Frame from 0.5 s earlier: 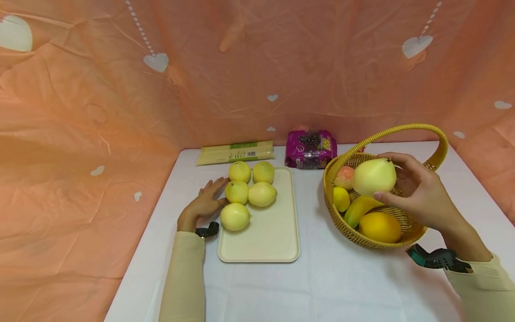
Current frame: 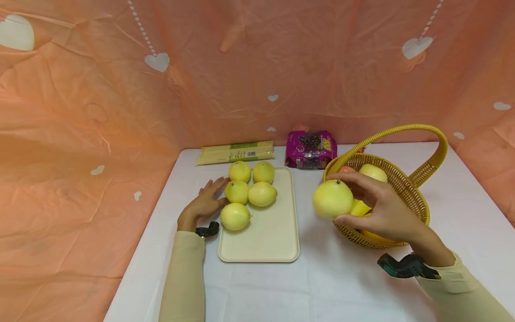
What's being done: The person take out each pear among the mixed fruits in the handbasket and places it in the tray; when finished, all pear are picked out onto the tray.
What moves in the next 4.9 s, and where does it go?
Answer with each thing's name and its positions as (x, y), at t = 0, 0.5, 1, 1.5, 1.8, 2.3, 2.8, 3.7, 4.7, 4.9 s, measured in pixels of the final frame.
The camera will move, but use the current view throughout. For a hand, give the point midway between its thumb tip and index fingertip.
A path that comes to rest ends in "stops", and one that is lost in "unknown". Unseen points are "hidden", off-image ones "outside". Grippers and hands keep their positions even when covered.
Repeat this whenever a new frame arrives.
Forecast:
pale yellow pear: (332, 199) (298, 206) (277, 208) (269, 214) stops
right hand: (331, 200) (294, 205) (273, 209) (264, 213) (262, 216) (261, 216) (290, 213) (374, 184) (365, 176) (365, 176)

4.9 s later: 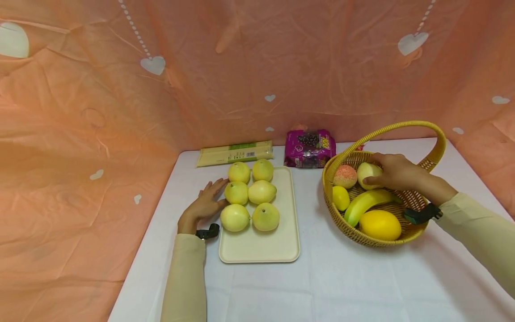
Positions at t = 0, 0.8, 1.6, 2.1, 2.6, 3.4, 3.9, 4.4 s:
pale yellow pear: (370, 175) (372, 175) (382, 205) (332, 229) (282, 238) (251, 246) (246, 246) (246, 240)
right hand: (365, 174) (367, 171) (377, 204) (328, 228) (278, 237) (243, 246) (241, 247) (248, 244)

